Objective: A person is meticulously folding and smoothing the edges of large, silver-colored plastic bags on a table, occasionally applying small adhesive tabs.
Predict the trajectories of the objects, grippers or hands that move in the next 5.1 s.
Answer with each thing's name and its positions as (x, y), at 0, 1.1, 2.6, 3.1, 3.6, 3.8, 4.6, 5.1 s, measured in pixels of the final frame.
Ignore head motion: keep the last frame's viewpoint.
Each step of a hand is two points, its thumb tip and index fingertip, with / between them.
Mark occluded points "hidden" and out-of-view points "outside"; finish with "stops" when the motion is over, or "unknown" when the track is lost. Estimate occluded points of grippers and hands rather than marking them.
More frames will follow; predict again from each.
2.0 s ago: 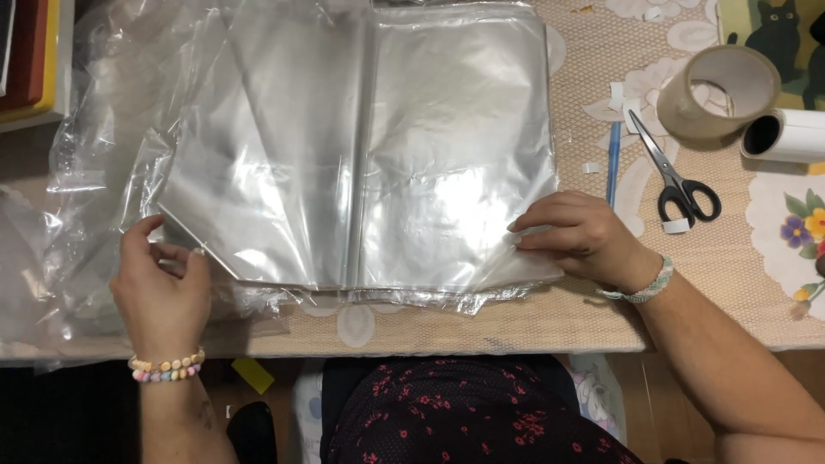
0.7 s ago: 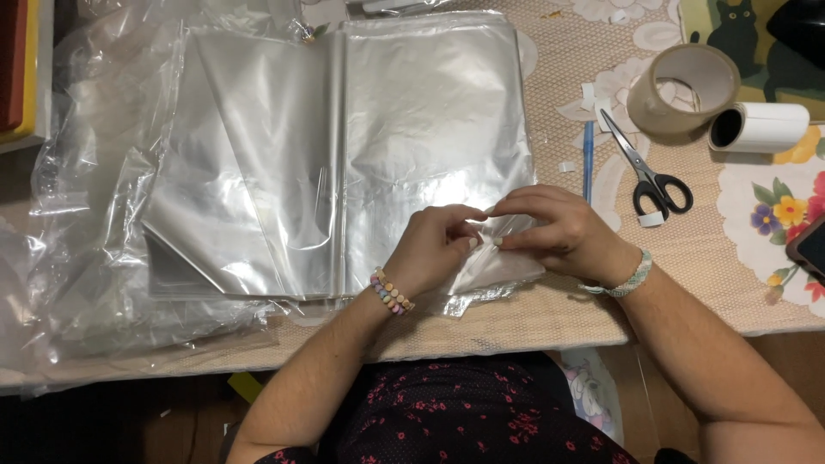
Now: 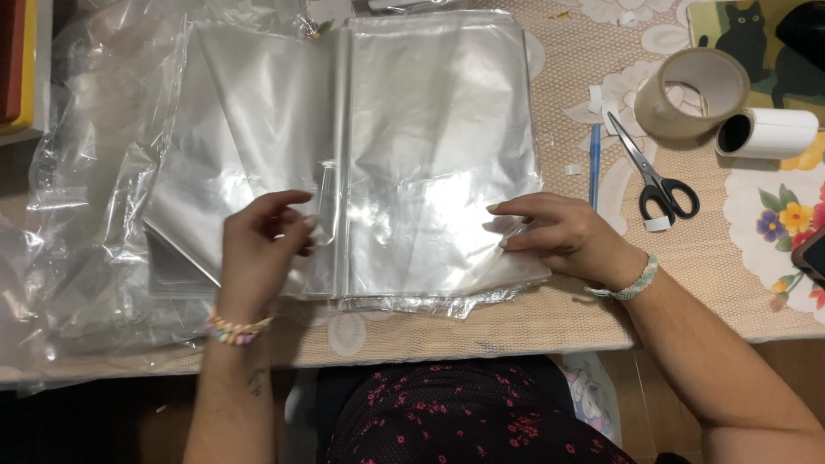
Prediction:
left hand: (316, 222)/(309, 197) (473, 246)/(461, 195) (333, 266)/(330, 257) (383, 233)/(349, 258) (384, 252)/(343, 240) (399, 245)/(349, 244) (360, 242)/(339, 218) (354, 283)/(361, 249)

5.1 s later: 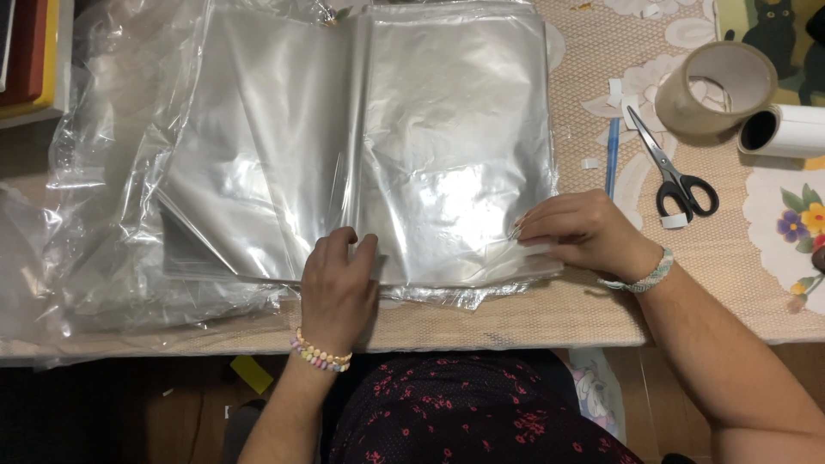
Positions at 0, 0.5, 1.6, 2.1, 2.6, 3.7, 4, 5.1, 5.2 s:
left hand: (363, 272)/(372, 238) (440, 261)/(440, 253) (474, 258)/(475, 251) (466, 259)/(466, 222) (342, 195)/(344, 164) (359, 221)/(380, 198) (456, 241)/(466, 226) (473, 258)/(471, 245) (473, 257)/(481, 244)
right hand: (526, 251)/(517, 238) (523, 235)/(516, 232) (529, 222)/(551, 223) (520, 268)/(511, 218) (440, 258)/(427, 253) (407, 267)/(386, 262) (474, 243)/(467, 236) (530, 235)/(529, 219) (538, 213)/(563, 152)

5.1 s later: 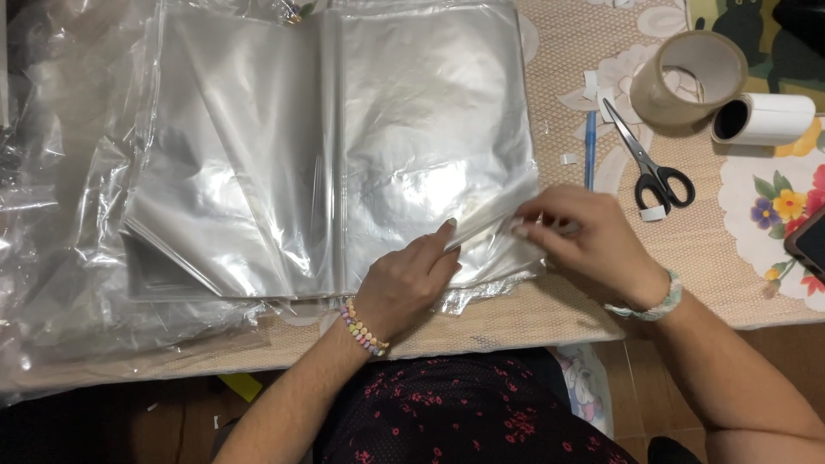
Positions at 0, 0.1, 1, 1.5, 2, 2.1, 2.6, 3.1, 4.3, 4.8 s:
left hand: (456, 261)/(454, 248) (455, 261)/(464, 247) (464, 242)/(453, 207) (338, 209)/(308, 181) (144, 277)/(22, 278) (176, 237)/(90, 240) (470, 226)/(477, 207) (459, 230)/(448, 219) (131, 270)/(81, 254) (374, 255)/(360, 237)
right hand: (513, 236)/(511, 219) (519, 214)/(542, 151) (505, 206)/(506, 198) (504, 208)/(506, 201) (505, 216)/(509, 204) (506, 217)/(510, 206) (503, 212)/(503, 209) (503, 211)/(503, 211) (500, 223)/(498, 220) (500, 217)/(496, 222)

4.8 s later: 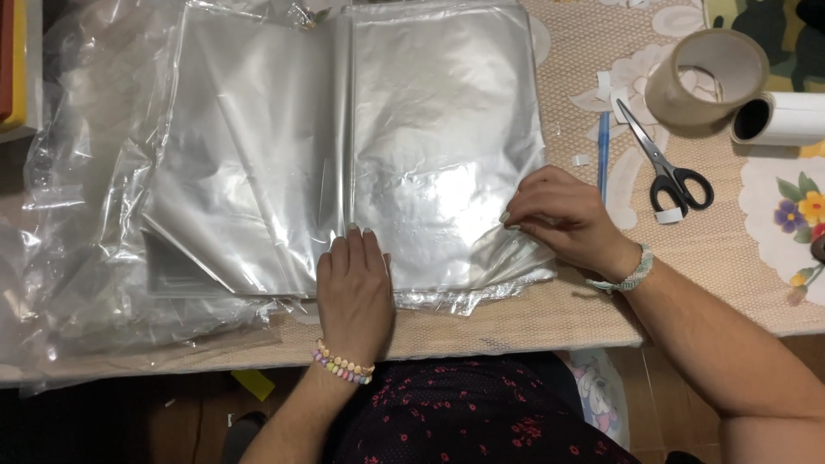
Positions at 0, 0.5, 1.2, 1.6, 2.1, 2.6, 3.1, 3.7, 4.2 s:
left hand: (382, 255)/(369, 237) (391, 255)/(353, 225) (440, 261)/(427, 227) (476, 247)/(480, 207) (417, 219)/(404, 211) (433, 220)/(436, 219) (467, 232)/(456, 227) (251, 208)/(237, 206) (160, 267)/(159, 262)
right hand: (508, 218)/(504, 223) (508, 216)/(507, 220) (512, 214)/(508, 217) (510, 217)/(509, 220) (509, 218)/(509, 223) (510, 221)/(511, 163) (507, 222)/(499, 193) (506, 227)/(495, 226) (514, 222)/(502, 223)

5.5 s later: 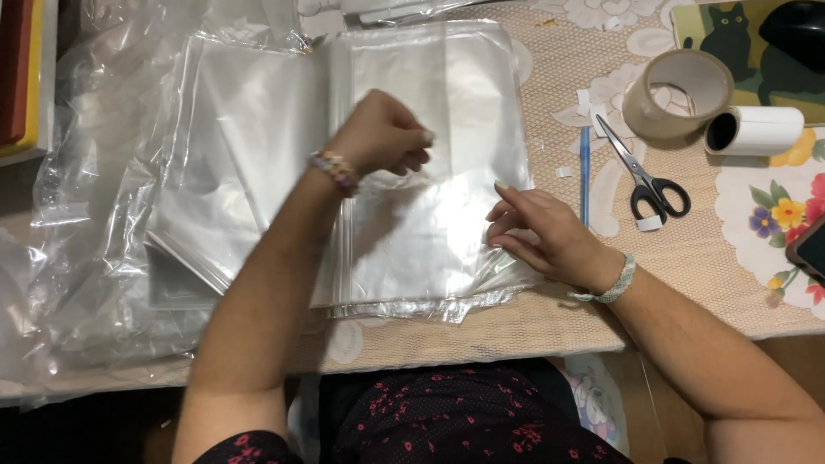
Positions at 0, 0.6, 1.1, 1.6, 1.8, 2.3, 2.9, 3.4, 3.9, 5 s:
stack of silvery clear plastic bags: (339, 173) (337, 171) (338, 170) (336, 171) (335, 172) (334, 172) (332, 171) (318, 174) (332, 175) (322, 175)
left hand: (428, 143)/(427, 148) (155, 175)/(147, 187) (342, 217)/(343, 198) (343, 234)/(342, 211) (344, 233)/(339, 206) (355, 250)/(353, 221) (331, 261)/(344, 238) (336, 192)/(336, 177) (135, 273)/(135, 272) (298, 252)/(274, 226)
right hand: (492, 239)/(487, 187) (494, 240)/(487, 240) (495, 239)/(493, 242) (499, 235)/(498, 234) (508, 230)/(507, 229) (523, 229)/(527, 231) (523, 196)/(523, 194) (409, 181)/(399, 171) (388, 252)/(355, 253) (416, 286)/(447, 250)

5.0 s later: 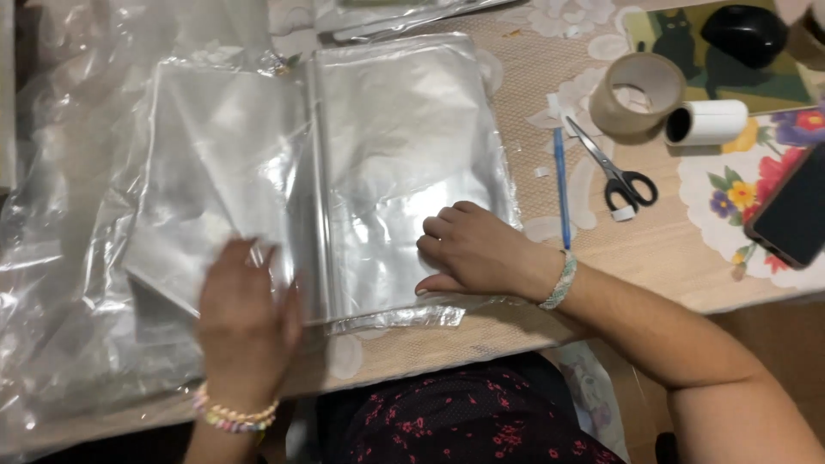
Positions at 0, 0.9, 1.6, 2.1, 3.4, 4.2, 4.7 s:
left hand: (298, 269)/(273, 244) (396, 326)/(355, 246) (452, 302)/(449, 273) (465, 289)/(463, 268) (289, 369)/(280, 339) (267, 291)/(261, 283) (222, 263)/(205, 257)
right hand: (416, 293)/(442, 256) (477, 302)/(479, 257) (504, 276)/(489, 262) (525, 286)/(490, 244) (326, 324)/(328, 263) (332, 304)/(334, 263) (311, 323)/(320, 266)

